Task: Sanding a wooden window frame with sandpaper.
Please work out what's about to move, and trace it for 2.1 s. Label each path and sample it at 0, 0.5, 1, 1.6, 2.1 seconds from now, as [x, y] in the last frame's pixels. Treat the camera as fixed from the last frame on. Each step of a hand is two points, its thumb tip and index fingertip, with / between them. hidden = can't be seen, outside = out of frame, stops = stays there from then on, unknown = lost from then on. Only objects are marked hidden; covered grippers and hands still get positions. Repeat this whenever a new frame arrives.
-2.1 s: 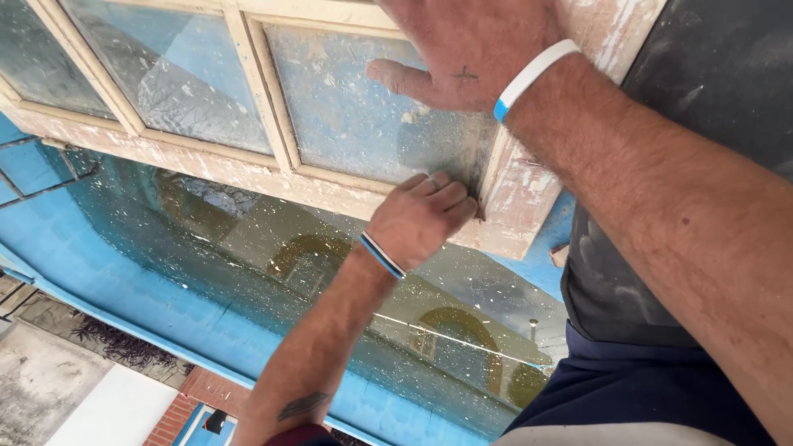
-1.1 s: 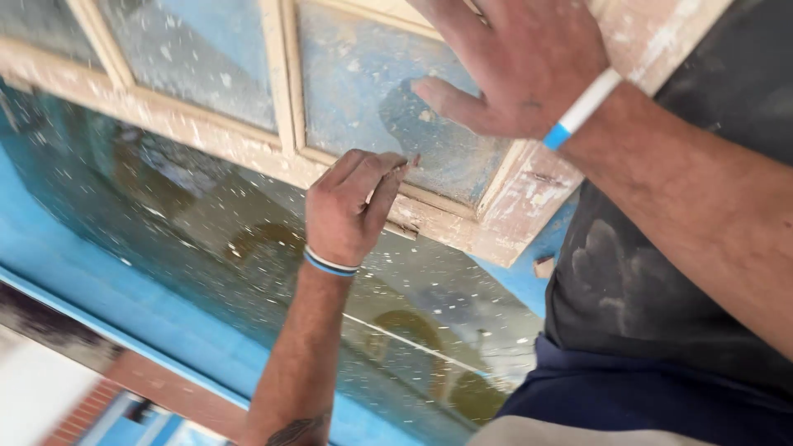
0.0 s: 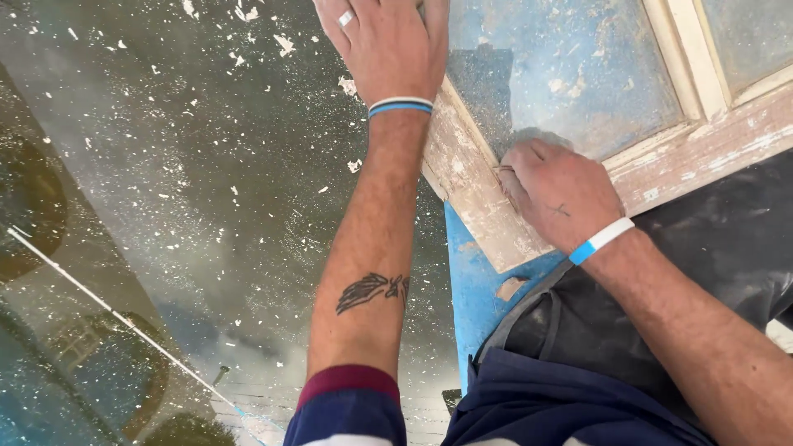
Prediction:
right hand: [506, 170]/[521, 168] [498, 163]/[517, 164] [497, 152]/[507, 154] [498, 152]/[505, 156] [491, 125]/[504, 140]

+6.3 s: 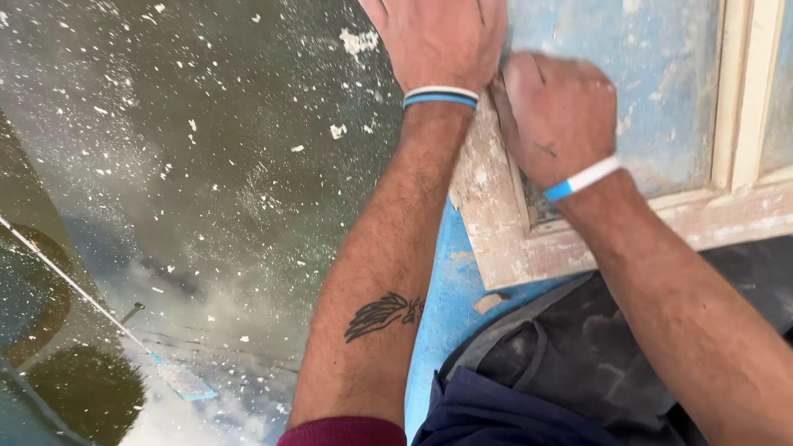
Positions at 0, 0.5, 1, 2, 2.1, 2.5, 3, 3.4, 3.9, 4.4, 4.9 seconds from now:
small folded piece of sandpaper: [498, 77] [504, 114] [510, 149] [614, 151] [611, 164] outside hidden hidden hidden hidden outside
right hand: [499, 79]/[521, 101] [504, 112]/[526, 130] [506, 143]/[530, 155] [599, 158]/[616, 144] [603, 167]/[611, 148] [687, 48]/outside [662, 51]/outside [663, 54]/outside [657, 50]/outside [659, 45]/outside [653, 55]/outside

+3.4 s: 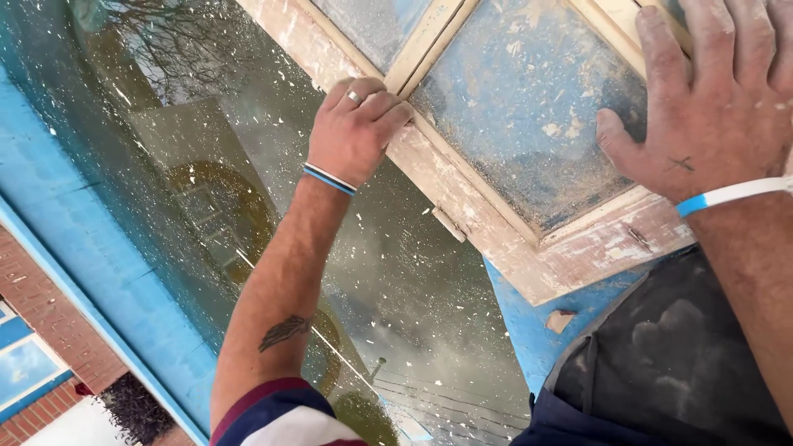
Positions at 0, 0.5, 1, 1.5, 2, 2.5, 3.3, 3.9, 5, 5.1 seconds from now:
small folded piece of sandpaper: hidden hidden hidden [401, 100] [411, 117] hidden hidden hidden [467, 175] [471, 179]
left hand: [403, 120]/[419, 116] [411, 133]/[425, 129] [421, 142]/[435, 140] [403, 118]/[410, 107] [414, 123]/[414, 115] [407, 129]/[412, 124] [444, 162]/[450, 155] [435, 132]/[437, 130] [456, 155]/[461, 160] [439, 142]/[448, 139]
right hand: [612, 101]/[652, 3] [610, 97]/[645, 6] [607, 94]/[641, 3] [601, 105]/[638, 12] [606, 105]/[640, 13] [602, 105]/[637, 14] [602, 103]/[638, 8] [600, 115]/[636, 14] [596, 119]/[639, 17] [601, 122]/[637, 23]

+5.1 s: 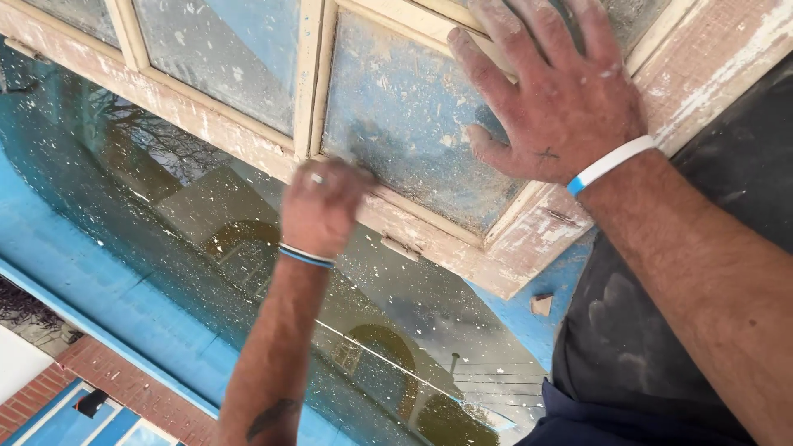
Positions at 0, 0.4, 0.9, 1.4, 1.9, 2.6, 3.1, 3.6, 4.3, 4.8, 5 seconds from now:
small folded piece of sandpaper: [403, 200] [421, 212] [423, 206] [425, 199] [464, 235] [474, 241] [459, 230] hidden hidden hidden [391, 203]
left hand: [362, 178]/[367, 172] [407, 206]/[408, 194] [445, 214]/[454, 220] [426, 204]/[434, 198] [443, 233]/[457, 219] [459, 235]/[466, 224] [449, 223]/[457, 212] [442, 221]/[453, 228] [441, 223]/[444, 216] [440, 223]/[450, 216] [390, 189]/[392, 191]

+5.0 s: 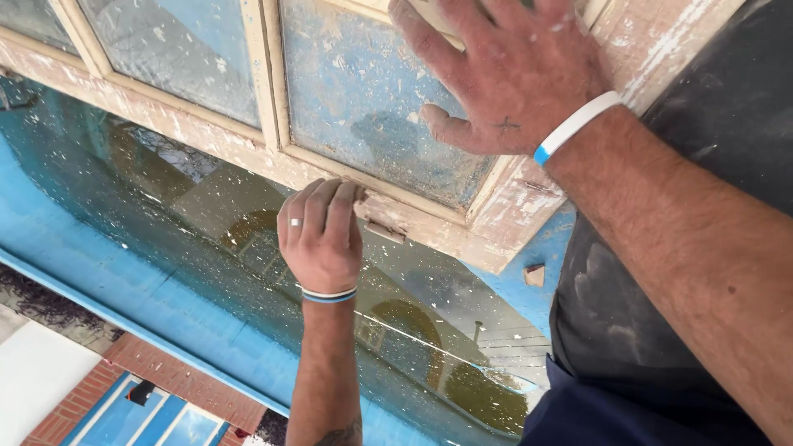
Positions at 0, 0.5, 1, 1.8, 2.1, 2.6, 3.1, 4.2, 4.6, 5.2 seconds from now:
small folded piece of sandpaper: [361, 196] hidden hidden [393, 217] outside outside [283, 187] hidden hidden [273, 153]
left hand: [357, 181]/[359, 183] [405, 202]/[418, 188] [396, 188]/[408, 182] [390, 243]/[385, 238] outside/[307, 436] outside [229, 182]/[212, 189] [247, 152]/[241, 152] [242, 156]/[230, 156] [248, 159]/[244, 158]
right hand: [433, 96]/outside [435, 94]/outside [427, 95]/outside [405, 221]/[402, 215] [377, 388]/[335, 396] outside [278, 191]/[301, 187] [308, 182]/[317, 184] [318, 194]/[331, 190] [276, 162]/[298, 162]

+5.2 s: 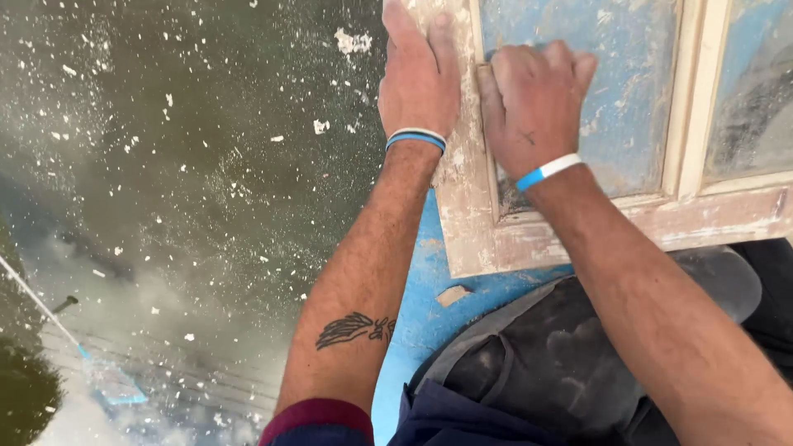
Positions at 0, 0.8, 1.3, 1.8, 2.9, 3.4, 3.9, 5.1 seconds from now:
small folded piece of sandpaper: [484, 66] hidden hidden hidden hidden hidden hidden [480, 95]
left hand: [429, 26]/[390, 3] [425, 32]/[392, 8] [425, 18]/outside [430, 25]/[416, 25] [432, 34]/[387, 10] [427, 28]/[395, 12] [430, 23]/[413, 25] [481, 97]/[484, 63]
right hand: [481, 77]/[498, 103] [482, 124]/[497, 133] [490, 156]/[503, 158] [483, 91]/[496, 95] unknown

